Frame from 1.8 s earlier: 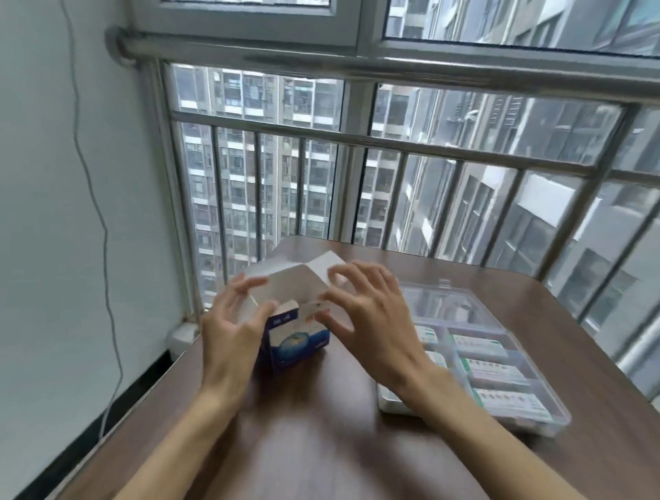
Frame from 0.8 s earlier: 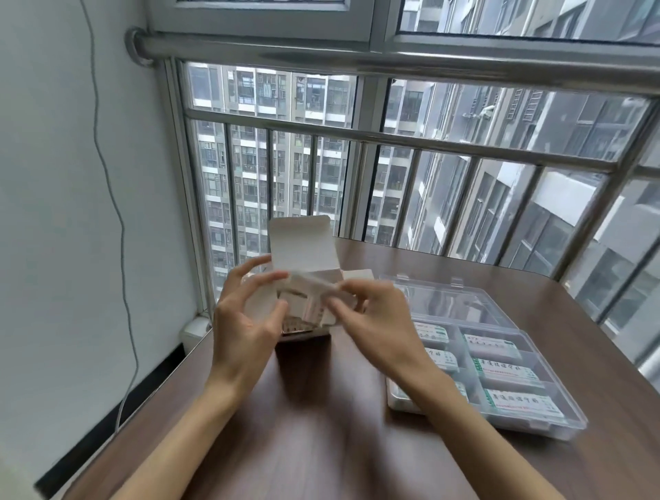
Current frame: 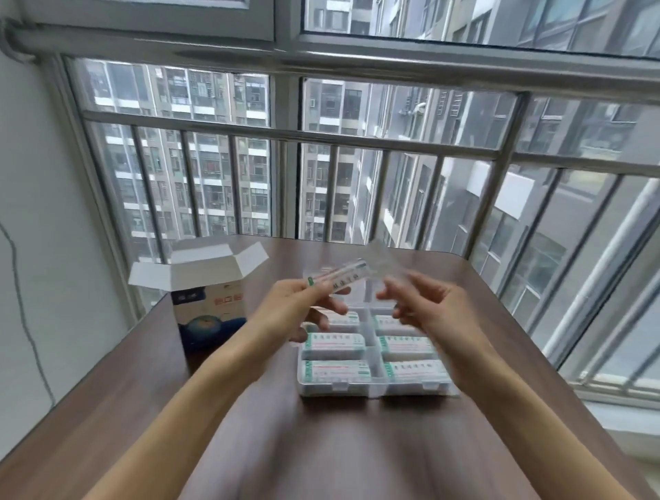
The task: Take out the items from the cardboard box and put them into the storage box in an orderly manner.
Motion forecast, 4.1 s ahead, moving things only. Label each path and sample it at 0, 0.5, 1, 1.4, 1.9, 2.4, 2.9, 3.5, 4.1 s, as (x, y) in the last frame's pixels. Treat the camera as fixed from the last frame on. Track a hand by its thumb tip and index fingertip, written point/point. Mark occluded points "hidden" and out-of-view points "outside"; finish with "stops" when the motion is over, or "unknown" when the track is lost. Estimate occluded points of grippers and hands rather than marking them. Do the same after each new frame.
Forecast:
bunch of white and green bandages: (343, 274) (399, 298) (390, 299) (391, 316) (398, 320) (395, 319) (399, 322) (393, 321) (393, 321)
left hand: (331, 283)/(344, 293) (385, 299)/(395, 304) (388, 301)/(383, 294) (387, 309)/(388, 309) (389, 312)/(389, 310) (383, 312)/(386, 309) (387, 314)/(389, 312) (376, 284)/(380, 288) (186, 291)/(178, 295)
right hand: (383, 279)/(377, 269) (418, 286)/(391, 272) (401, 306)/(395, 300) (397, 315)/(392, 313) (413, 314)/(427, 309) (394, 319)/(399, 314) (421, 312)/(432, 307) (409, 295)/(424, 300) (229, 300)/(224, 293)

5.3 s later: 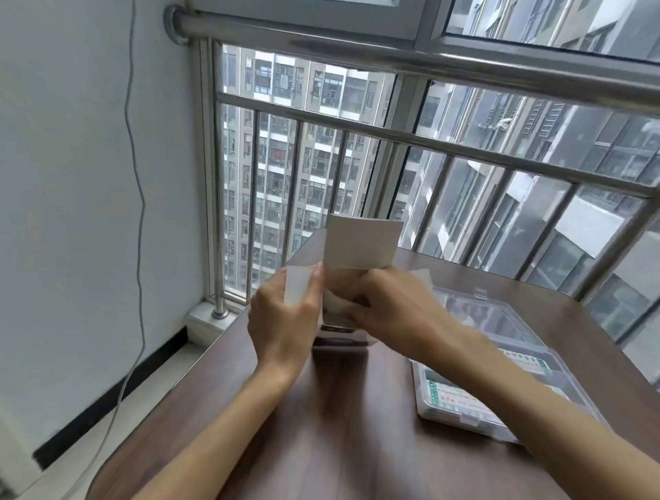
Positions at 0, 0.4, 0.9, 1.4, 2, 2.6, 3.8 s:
blue and white cardboard bandage box: (345, 294) (335, 301) (336, 308) stops
bunch of white and green bandages: hidden (391, 273) (491, 338) (497, 358) (516, 346) (487, 334) (461, 336)
small bunch of white and green bandages: hidden hidden hidden (562, 336) (522, 359) (568, 334) (539, 388)
left hand: (316, 261)/(313, 293) (303, 239)/(309, 261) (476, 311)/(479, 324) (482, 335)/(502, 343) (508, 340)/(530, 337) (479, 321)/(495, 316) (454, 321)/(472, 317)
right hand: (345, 303)/(355, 304) (382, 279)/(368, 277) (478, 339)/(469, 335) (560, 334)/(546, 331) (520, 343)/(518, 340) (571, 331)/(562, 319) (520, 377)/(525, 376)

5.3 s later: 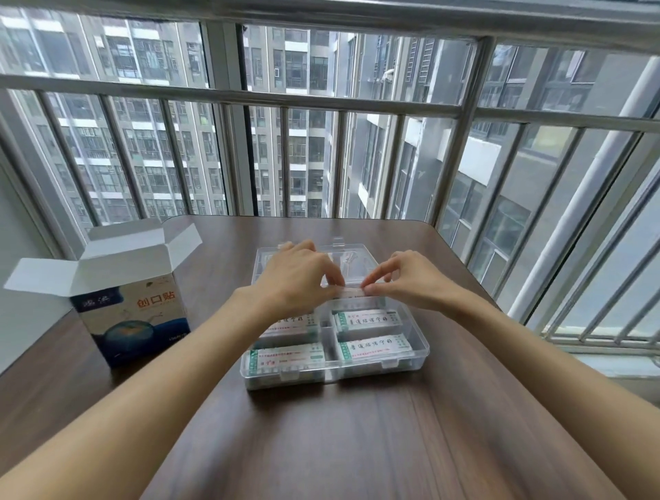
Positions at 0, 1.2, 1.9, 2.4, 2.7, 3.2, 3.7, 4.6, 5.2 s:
blue and white cardboard bandage box: (129, 309) (129, 309) (129, 309) (129, 309) (139, 272) (136, 285) (134, 285) (147, 297) (150, 300)
bunch of white and green bandages: (353, 294) (367, 319) (361, 321) stops
bunch of white and green bandages: hidden hidden hidden hidden hidden hidden hidden (158, 264) (303, 247)
left hand: (350, 283)/(351, 275) (366, 307)/(352, 301) (340, 277)/(335, 281) (87, 268)/(72, 239) (101, 286)/(62, 247) (90, 290)/(113, 254) (100, 292)/(112, 250) (93, 247)/(100, 236) (295, 236)/(299, 224)
right hand: (359, 287)/(358, 287) (387, 305)/(393, 296) (376, 300)/(397, 307) (162, 296)/(143, 240) (179, 299)/(187, 302) (174, 307)/(166, 311) (165, 313)/(160, 297) (163, 273)/(165, 293) (308, 266)/(279, 216)

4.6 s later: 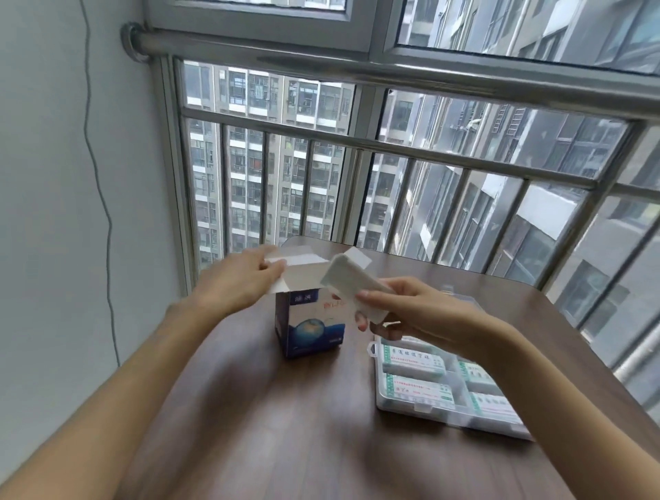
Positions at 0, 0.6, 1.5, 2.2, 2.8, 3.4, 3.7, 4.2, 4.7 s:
bunch of white and green bandages: (356, 288) (475, 299) (495, 318) (478, 345) (486, 352) stops
left hand: (281, 259)/(277, 249) (462, 286)/(463, 276) (486, 311)/(485, 300) (472, 335)/(469, 334) (470, 341)/(469, 341) (467, 342)/(469, 342) (472, 342)/(471, 341) (460, 293)/(468, 290) (288, 281)/(277, 257)
right hand: (358, 295)/(343, 311) (468, 315)/(449, 267) (504, 321)/(492, 304) (478, 345)/(475, 341) (516, 336)/(524, 338) (504, 344)/(522, 346) (503, 347)/(518, 354) (503, 310)/(507, 325) (349, 315)/(338, 262)

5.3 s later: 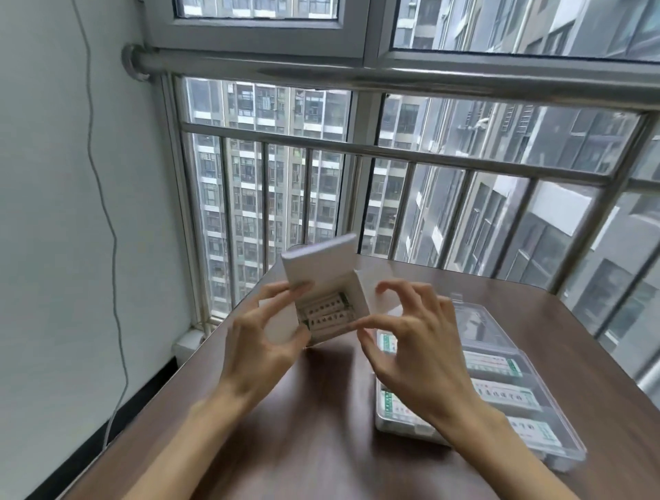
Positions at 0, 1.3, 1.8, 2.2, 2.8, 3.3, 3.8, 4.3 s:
blue and white cardboard bandage box: (328, 302) (324, 314) (310, 303) (310, 311) (303, 311) stops
bunch of white and green bandages: hidden hidden (312, 314) (324, 270) (397, 305) (420, 346) (483, 316) (514, 330)
left hand: (305, 327)/(313, 280) (299, 320)/(303, 278) (291, 281)/(298, 252) (284, 270)/(291, 250) (370, 259)/(381, 311) (417, 339)/(421, 340) (480, 304)/(474, 308) (511, 326)/(506, 306)
right hand: (360, 333)/(352, 328) (295, 344)/(304, 351) (304, 339)/(340, 346) (316, 269)/(311, 276) (406, 311)/(400, 301) (431, 369)/(412, 320) (489, 327)/(473, 307) (526, 321)/(504, 310)

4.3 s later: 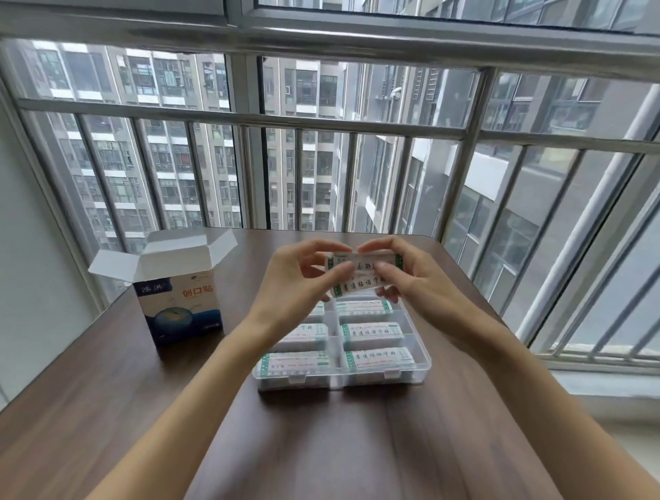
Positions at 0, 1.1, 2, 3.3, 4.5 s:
bunch of white and green bandages: (363, 272) (373, 352) (383, 352) (382, 357) (378, 360)
left hand: (356, 269)/(354, 251) (360, 338)/(368, 329) (343, 325)/(374, 319) (372, 354)/(365, 346) (357, 347)/(367, 350)
right hand: (374, 262)/(356, 256) (379, 342)/(379, 343) (380, 345)/(379, 343) (412, 349)/(416, 364) (387, 352)/(385, 351)

